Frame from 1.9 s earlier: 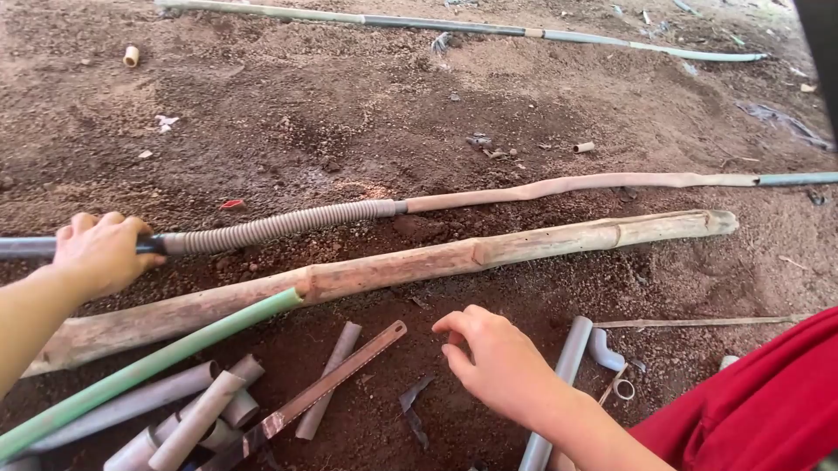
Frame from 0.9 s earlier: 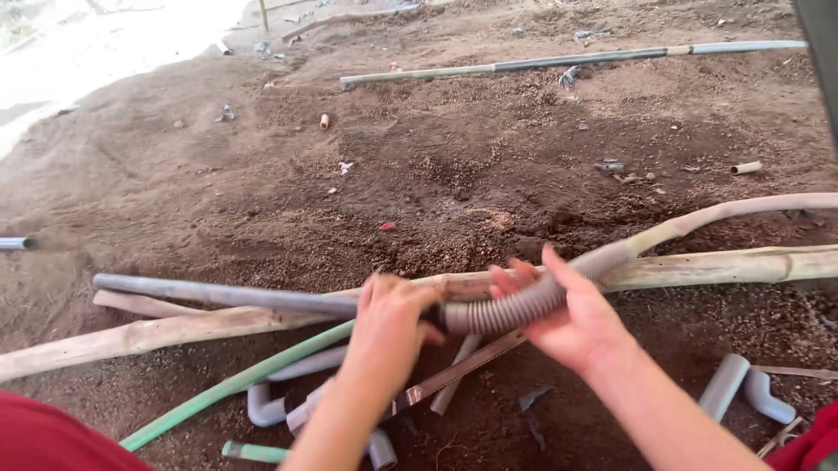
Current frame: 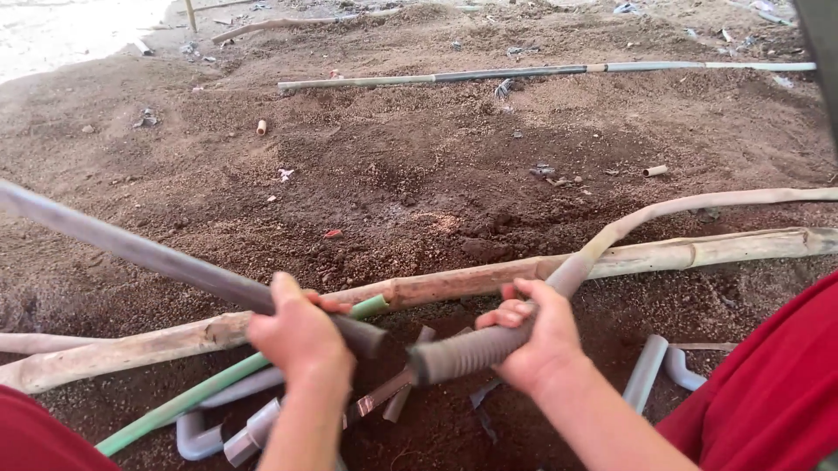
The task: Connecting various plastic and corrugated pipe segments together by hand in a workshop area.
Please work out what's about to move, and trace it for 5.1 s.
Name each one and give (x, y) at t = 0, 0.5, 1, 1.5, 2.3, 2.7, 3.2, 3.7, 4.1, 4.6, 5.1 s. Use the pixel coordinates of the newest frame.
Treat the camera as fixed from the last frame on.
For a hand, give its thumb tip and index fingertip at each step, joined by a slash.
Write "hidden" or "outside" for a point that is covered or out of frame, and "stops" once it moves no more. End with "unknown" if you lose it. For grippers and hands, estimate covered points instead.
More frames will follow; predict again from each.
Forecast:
dark weathered pipe: (170, 262) (294, 230) (382, 249) (402, 263) (387, 275) (387, 275) (387, 275) (389, 275) (475, 256) (506, 310) (610, 363)
gray corrugated hose: (504, 338) (472, 341) (474, 363) (465, 346) (399, 336) (325, 341) (283, 344) (362, 345) (403, 329) (350, 345) (381, 384)
long tan flexible hose: (707, 200) (673, 201) (690, 196) (689, 210) (681, 213) (679, 217) (658, 225) (680, 236) (698, 236) (689, 233) (672, 237)
left hand: (277, 277)/(282, 298) (357, 274)/(352, 284) (403, 313)/(402, 325) (380, 318)/(381, 289) (414, 374)/(387, 400) (336, 384)/(298, 406) (323, 300)/(307, 315) (403, 349)/(380, 334) (426, 366)/(416, 344) (373, 373)/(348, 314) (456, 354)/(437, 362)
right hand: (511, 282)/(513, 288) (467, 314)/(471, 317) (457, 349)/(460, 345) (434, 349)/(443, 349) (543, 282)/(534, 278) (551, 273)/(537, 270) (551, 277)/(539, 281) (498, 329)/(504, 344) (510, 355)/(516, 354) (514, 304)/(508, 309) (512, 279)/(504, 309)

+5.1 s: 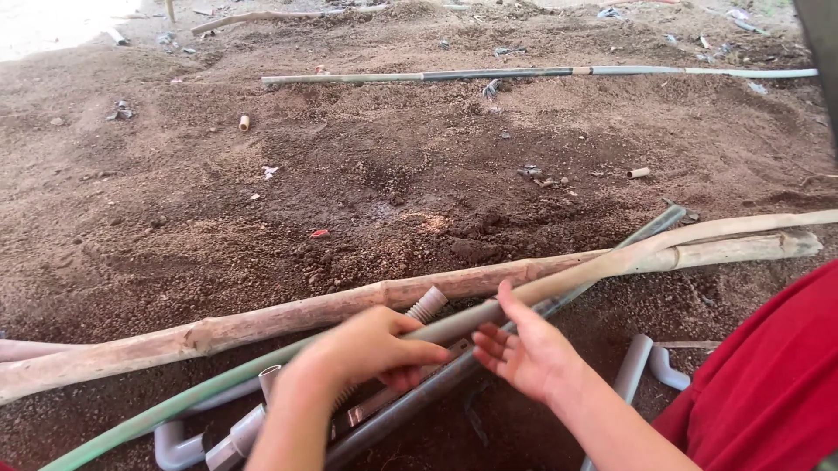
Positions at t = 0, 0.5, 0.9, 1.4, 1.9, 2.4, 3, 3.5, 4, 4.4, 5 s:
long tan flexible hose: (661, 241) (603, 273) (537, 293) (429, 319) (346, 349) (242, 348) (201, 374) (207, 382) (202, 392) (176, 435) (196, 438)
dark gray-green pipe: hidden hidden hidden (761, 262) (728, 284) (679, 307) (639, 311) (639, 305) (638, 305) (620, 291) (608, 296)
light gray PVC pipe: hidden hidden hidden hidden hidden hidden hidden hidden (794, 295) (821, 290) outside
left hand: (449, 360)/(429, 368) (368, 361)/(352, 350) (363, 328)/(358, 329) (430, 350)/(420, 317) (274, 388)/(292, 365) (388, 351)/(375, 330) (454, 340)/(429, 323) (453, 332)/(432, 313) (455, 334)/(423, 339) (434, 354)/(407, 357) (422, 356)/(410, 352)
right hand: (503, 282)/(494, 312) (482, 296)/(476, 304) (523, 275)/(490, 302) (452, 311)/(435, 312) (556, 289)/(540, 299) (470, 301)/(451, 322) (517, 305)/(504, 303) (509, 302)/(507, 292) (509, 303)/(506, 300) (497, 305)/(491, 306) (488, 309)/(488, 303)

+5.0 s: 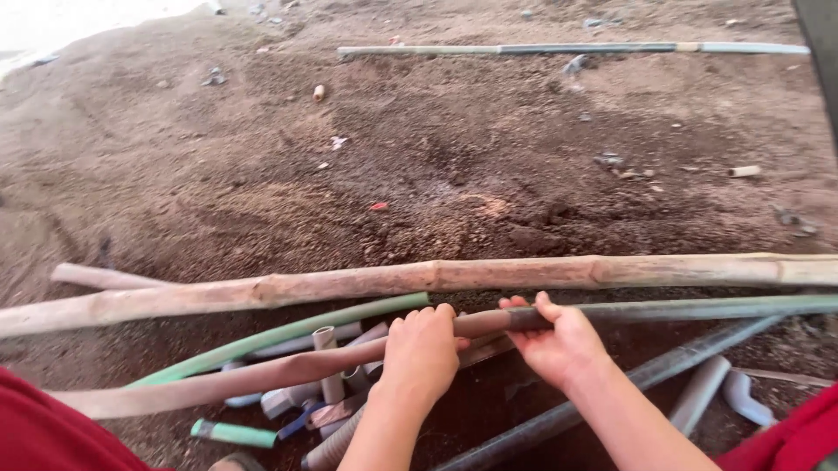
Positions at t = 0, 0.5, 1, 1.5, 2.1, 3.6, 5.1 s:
long tan flexible hose: (249, 379) (380, 396) (363, 380) (358, 387) (351, 401) (314, 348) (314, 348)
dark gray-green pipe: (681, 309) (753, 348) (761, 348) (773, 355) (782, 355) (643, 364) (328, 352)
left hand: (462, 340)/(450, 334) (520, 373)/(520, 368) (571, 383)/(525, 353) (573, 397)/(536, 371) (571, 382)/(540, 363) (545, 380)/(526, 363) (518, 374)/(491, 357)
right hand: (537, 303)/(538, 297) (586, 341)/(575, 343) (618, 311)/(604, 322) (624, 320)/(625, 327) (622, 330)/(630, 322) (513, 409)/(498, 404) (715, 315)/(700, 335)

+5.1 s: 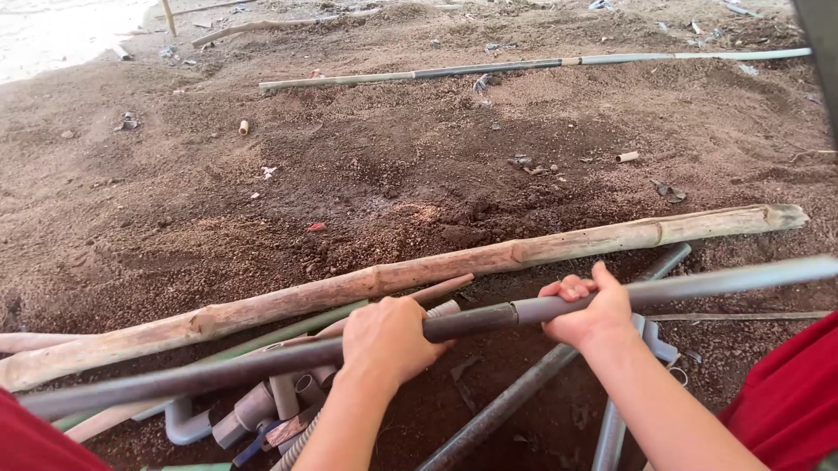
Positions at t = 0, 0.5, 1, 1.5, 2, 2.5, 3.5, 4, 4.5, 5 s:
dark gray-green pipe: (268, 362) (283, 389) (320, 412) (298, 391) (283, 368) (281, 375) (304, 386) (308, 385) (394, 409) (394, 409)
light gray PVC pipe: (681, 288) (664, 271) (661, 265) (671, 277) (682, 273) (686, 277) (697, 250) (726, 264) (677, 251) (636, 249)
short green tube insert: hidden hidden (526, 319) (532, 320) (534, 309) (537, 312) (547, 307) (555, 302) (504, 330) (507, 345)
left hand: (446, 344)/(423, 336) (439, 354)/(424, 356) (447, 385)/(438, 366) (433, 370)/(417, 364) (418, 347)/(414, 352) (423, 349)/(416, 353) (430, 359)/(417, 361) (422, 360)/(407, 355) (444, 313)/(451, 286) (545, 327)/(506, 351)
right hand: (604, 270)/(593, 287) (588, 266)/(604, 287) (587, 266)/(606, 286) (606, 268)/(628, 287) (616, 264)/(634, 280) (624, 269)/(641, 285) (642, 239)/(658, 256) (662, 250)/(688, 264) (595, 253)/(617, 269) (559, 272)/(572, 281)

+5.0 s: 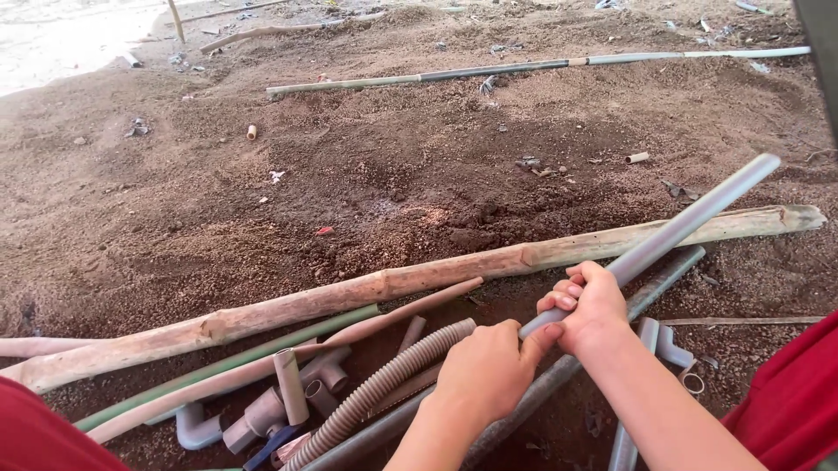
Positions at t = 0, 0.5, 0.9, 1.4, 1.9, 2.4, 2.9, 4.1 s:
light gray PVC pipe: (648, 251) (611, 258) (623, 273) (613, 279) (600, 279) (610, 279) (625, 270) (612, 254)
short green tube insert: (517, 349) (521, 366) (530, 364) (548, 372) (551, 377) (544, 375) (541, 362) (550, 367)
left hand: (557, 331)/(516, 355) (563, 377)/(553, 398) (539, 385)/(524, 394) (568, 387)/(548, 412) (581, 394)/(555, 392) (559, 386)/(542, 403) (549, 371)/(523, 377) (573, 369)/(547, 393)
right hand: (569, 274)/(582, 284) (550, 280)/(572, 293) (562, 289)/(585, 301) (561, 291)/(588, 303) (551, 294)/(582, 305) (557, 293)/(584, 305) (569, 279)/(589, 294) (561, 270)/(589, 285)

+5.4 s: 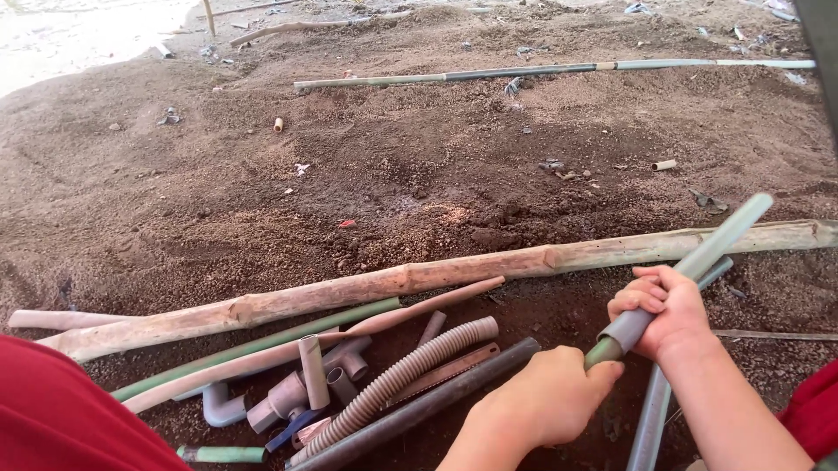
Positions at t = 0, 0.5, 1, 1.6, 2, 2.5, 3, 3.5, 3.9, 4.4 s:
light gray PVC pipe: (687, 271) (692, 259) (694, 266) (721, 265) (721, 285) (703, 249) (723, 267) (714, 238) (720, 269) (733, 260)
short green tube insert: (600, 356) (610, 349) (606, 340) (599, 340) (554, 334) (578, 349) (574, 351) (574, 364) (553, 341) (546, 336)
left hand: (617, 366)/(585, 391) (624, 347)/(605, 377) (623, 355)/(589, 376) (606, 358)/(571, 396) (542, 344)/(514, 350) (588, 349)/(573, 393) (590, 358)/(553, 382) (582, 350)/(568, 400) (564, 357)/(523, 361) (555, 354)/(521, 352)
right hand: (634, 273)/(662, 289) (645, 255)/(678, 278) (645, 257)/(679, 277) (663, 260)/(693, 278) (646, 286)/(661, 288) (643, 241)/(651, 272) (657, 261)/(665, 281) (656, 229)/(670, 259) (650, 266)/(659, 279) (647, 263)/(661, 275)

